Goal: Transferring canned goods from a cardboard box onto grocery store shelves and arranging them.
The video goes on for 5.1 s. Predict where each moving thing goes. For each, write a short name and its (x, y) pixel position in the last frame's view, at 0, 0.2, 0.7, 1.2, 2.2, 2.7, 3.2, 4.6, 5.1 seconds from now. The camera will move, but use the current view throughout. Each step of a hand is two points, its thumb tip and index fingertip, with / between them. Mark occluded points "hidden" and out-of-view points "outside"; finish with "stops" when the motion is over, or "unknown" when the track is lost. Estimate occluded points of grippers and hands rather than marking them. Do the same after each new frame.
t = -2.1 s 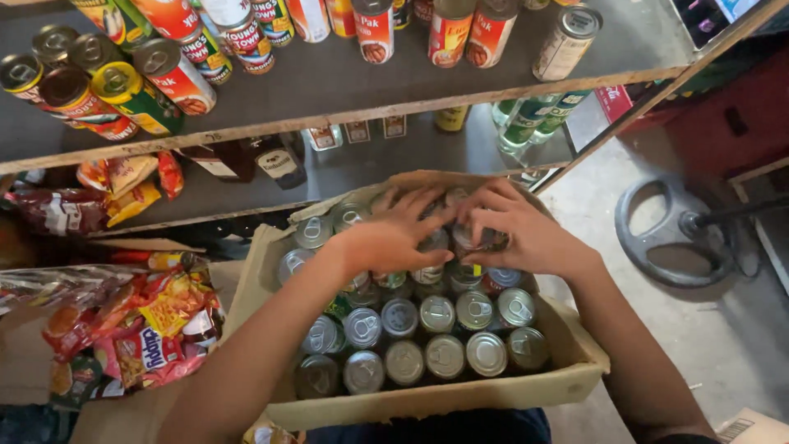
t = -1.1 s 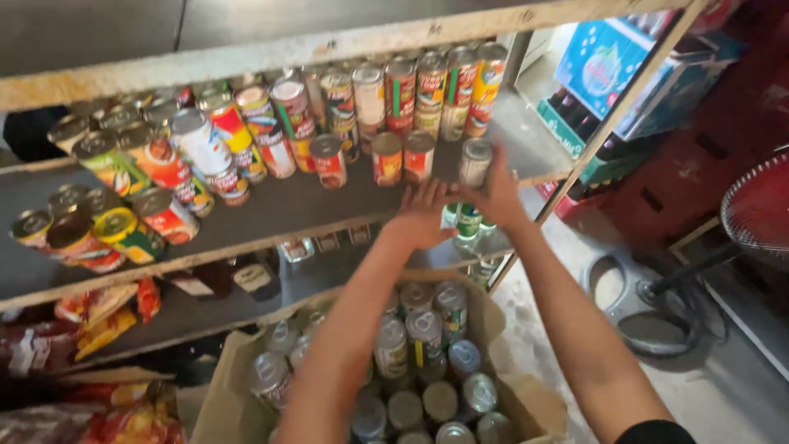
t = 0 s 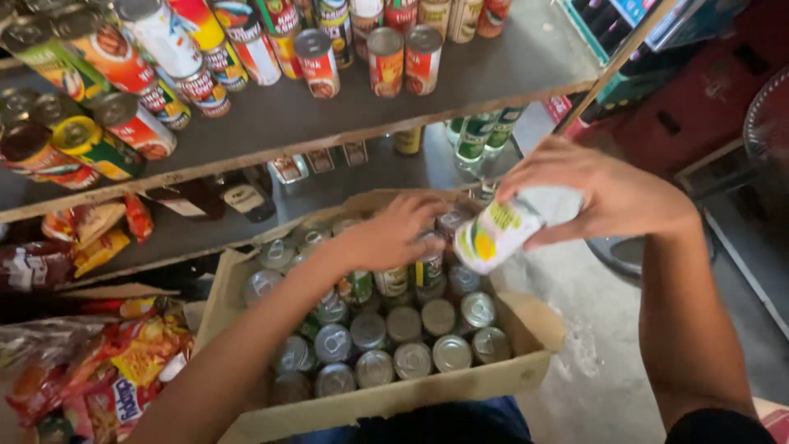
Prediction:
white and yellow can: (503, 231) (473, 252) (461, 258) (442, 259) stops
red Uni-Pak can: (318, 64) (318, 64) (318, 64) (318, 64) (318, 64) (291, 88) (298, 163) hidden hidden
orange-red can: (386, 63) (386, 63) (386, 63) (386, 63) (386, 63) hidden hidden (374, 91) (358, 87)
left hand: (438, 248)/(450, 210) (428, 276)/(441, 213) (429, 279)/(436, 216) (393, 179)/(382, 130) (350, 124)/(304, 74) (338, 113)/(268, 58) (326, 202)/(327, 139) (385, 146)/(355, 89) (366, 155)/(360, 113)
right hand: (534, 250)/(498, 201) (495, 266)/(453, 230) (487, 273)/(454, 237) (399, 87)/(390, 39) (337, 58)/(330, 23) (304, 92)/(293, 53) (315, 153)/(300, 109) (377, 103)/(375, 56) (346, 113)/(349, 59)

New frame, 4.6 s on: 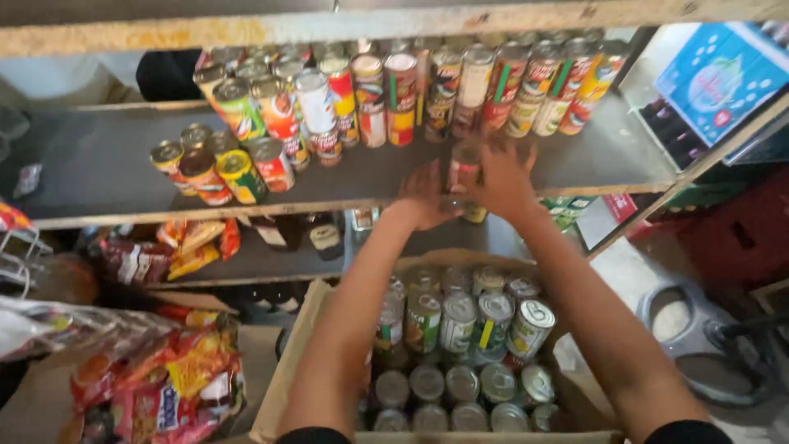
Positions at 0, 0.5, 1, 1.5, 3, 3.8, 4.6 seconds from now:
orange-red can: (464, 170) (456, 167) (413, 322) (392, 364) (390, 352) stops
red Uni-Pak can: (500, 160) (500, 160) (500, 160) (500, 160) (515, 165) (429, 353) (414, 350)
left hand: (461, 216)/(440, 164) (441, 221)/(440, 184) (378, 391)/(382, 294) (371, 394)/(361, 308) (456, 269)/(463, 218) (401, 368)/(425, 289) (166, 152)/(108, 135)
right hand: (463, 179)/(469, 142) (440, 185)/(452, 144) (421, 335)/(388, 287) (400, 392)/(370, 352) (507, 178)/(539, 152) (449, 381)/(434, 347) (287, 208)/(268, 159)

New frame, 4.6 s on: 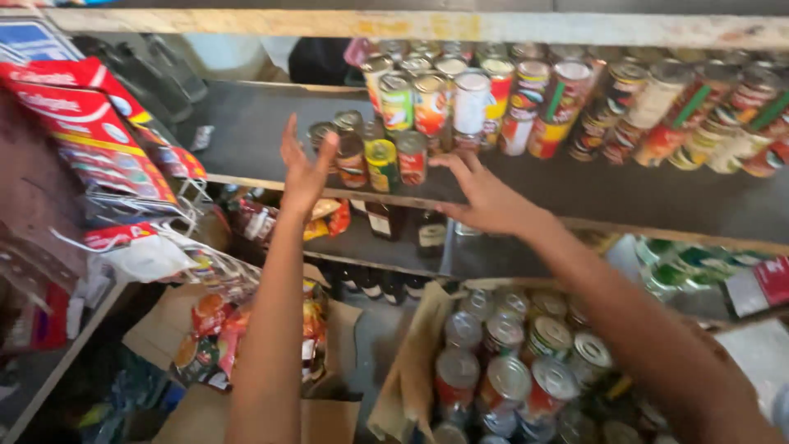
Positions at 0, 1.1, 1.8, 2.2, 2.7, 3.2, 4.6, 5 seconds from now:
red can with brown lid: (351, 160) (351, 160) (351, 160) (395, 161) (404, 161) (400, 160) (603, 414) (584, 407)
red Uni-Pak can: (412, 158) (425, 151) (445, 160) (451, 158) (457, 153) (460, 155) (471, 178) (471, 178)
black Family can: (323, 142) (352, 145) (362, 148) (376, 151) (380, 147) hidden (382, 166) (382, 166)
left hand: (336, 139)/(293, 117) (331, 129)/(351, 118) (345, 140)/(350, 134) (367, 143)/(364, 141) (393, 143)/(362, 131) (419, 180)/(385, 140) outside/(612, 338) (551, 327)/(551, 221)
right hand: (436, 211)/(431, 161) (399, 188)/(413, 140) (436, 176)/(452, 138) (440, 172)/(454, 143) (436, 167)/(447, 140) (453, 165)/(468, 139) outside/(579, 406) (591, 354)/(571, 313)

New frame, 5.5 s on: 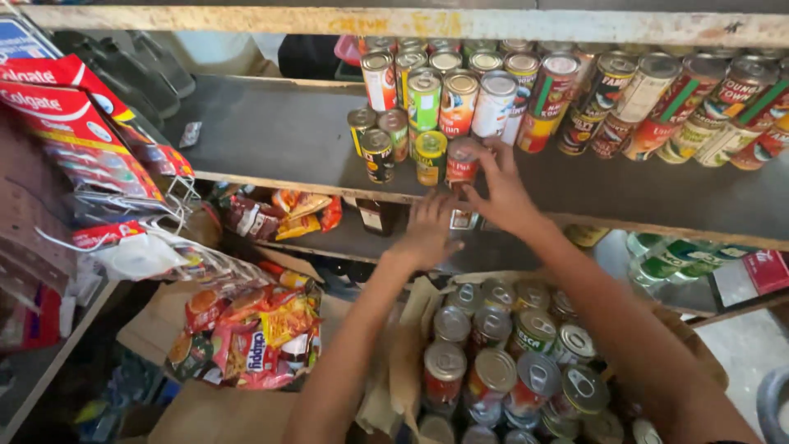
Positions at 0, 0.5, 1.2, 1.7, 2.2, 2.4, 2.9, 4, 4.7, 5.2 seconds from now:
red Uni-Pak can: (462, 163) (509, 177) outside (624, 401) (610, 390) stops
green can with yellow lid: (430, 158) (430, 158) (430, 158) (430, 158) (430, 158) (430, 158) (451, 167) (671, 421) (646, 402) (646, 402)
left hand: (461, 246)/(451, 195) (479, 260)/(478, 203) outside/(641, 373) (591, 430)/(606, 320) (447, 215)/(428, 165) (444, 239)/(417, 179) (443, 234)/(417, 178) (622, 423)/(652, 361) (489, 245)/(480, 166) (347, 136)/(319, 126)
right hand: (463, 189)/(464, 148) (510, 197)/(522, 144) outside/(656, 412) (634, 427)/(626, 382) (484, 232)/(463, 189) (453, 189)/(442, 142) (454, 182)/(466, 170) outside (531, 259)/(529, 240) (436, 182)/(437, 177)

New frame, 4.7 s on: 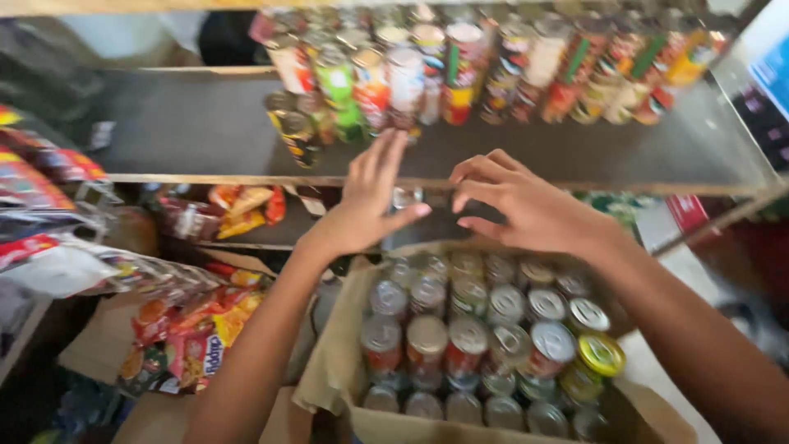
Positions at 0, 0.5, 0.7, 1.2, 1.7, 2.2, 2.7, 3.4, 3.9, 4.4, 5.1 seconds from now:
black Family can: (300, 138) (300, 138) (300, 138) (300, 138) (335, 147) (366, 146) (375, 150) (411, 199) (392, 381) (385, 384) (385, 384)
dark Young's Town can with yellow stripe: (281, 112) (281, 112) (281, 112) (296, 137) (304, 145) (332, 145) (340, 145) (340, 145) (340, 145) (340, 145) (364, 138)
light green can: (318, 114) (318, 114) (318, 114) (318, 114) (316, 116) (311, 122) (312, 131) (326, 138) stops
left hand: (425, 219)/(405, 139) (270, 122)/(239, 114) (266, 111)/(253, 110) (273, 115)/(300, 113) (294, 110)/(307, 103) (297, 114)/(302, 125) (315, 114)/(302, 123) (397, 355)/(406, 341) (381, 424)/(366, 339) (387, 284)/(384, 224) (380, 221)/(368, 170)
right hand: (464, 228)/(460, 209) (371, 161)/(372, 156) (371, 156)/(369, 151) (356, 163)/(360, 136) (341, 176)/(346, 125) (352, 163)/(370, 117) (350, 163)/(382, 122) (400, 228)/(397, 162) (415, 398)/(376, 390) (397, 268)/(385, 255) (365, 156)/(378, 136)

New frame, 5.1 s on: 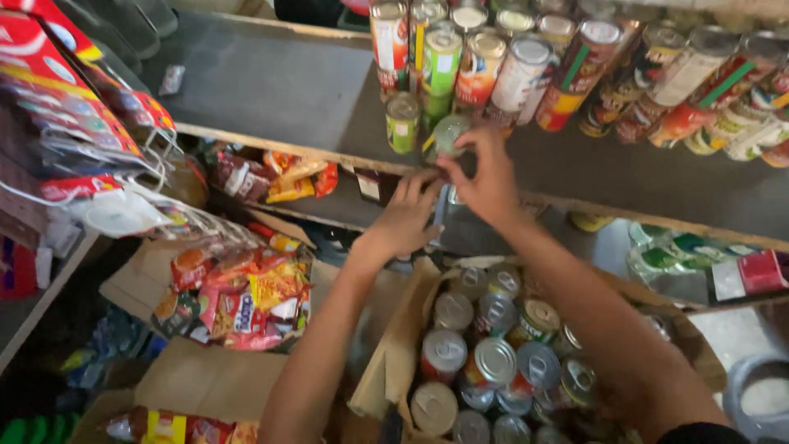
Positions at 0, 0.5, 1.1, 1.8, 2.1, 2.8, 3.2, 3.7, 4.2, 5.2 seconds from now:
dark Young's Town can with yellow stripe: (446, 139) (529, 398) (489, 438) (477, 430) stops
light green can: (402, 123) (402, 123) (402, 123) (402, 123) (411, 129) (529, 213) outside outside outside outside
white-labelled can: (520, 74) (520, 74) (520, 74) (520, 74) (520, 74) (520, 74) (520, 74) hidden hidden (523, 92)
left hand: (440, 230)/(439, 174) (465, 402)/(511, 333) outside/(522, 338) (443, 142)/(389, 76) (423, 149)/(392, 104) (516, 246)/(509, 148) outside/(579, 362) outside/(552, 375) (561, 246)/(574, 214) (516, 147)/(504, 121)
right hand: (442, 159)/(463, 141) (557, 430)/(578, 387) outside/(508, 442) (444, 196)/(440, 165) (438, 197)/(436, 169) (502, 243)/(501, 195) outside/(578, 373) outside (579, 281)/(571, 266) (537, 115)/(559, 106)

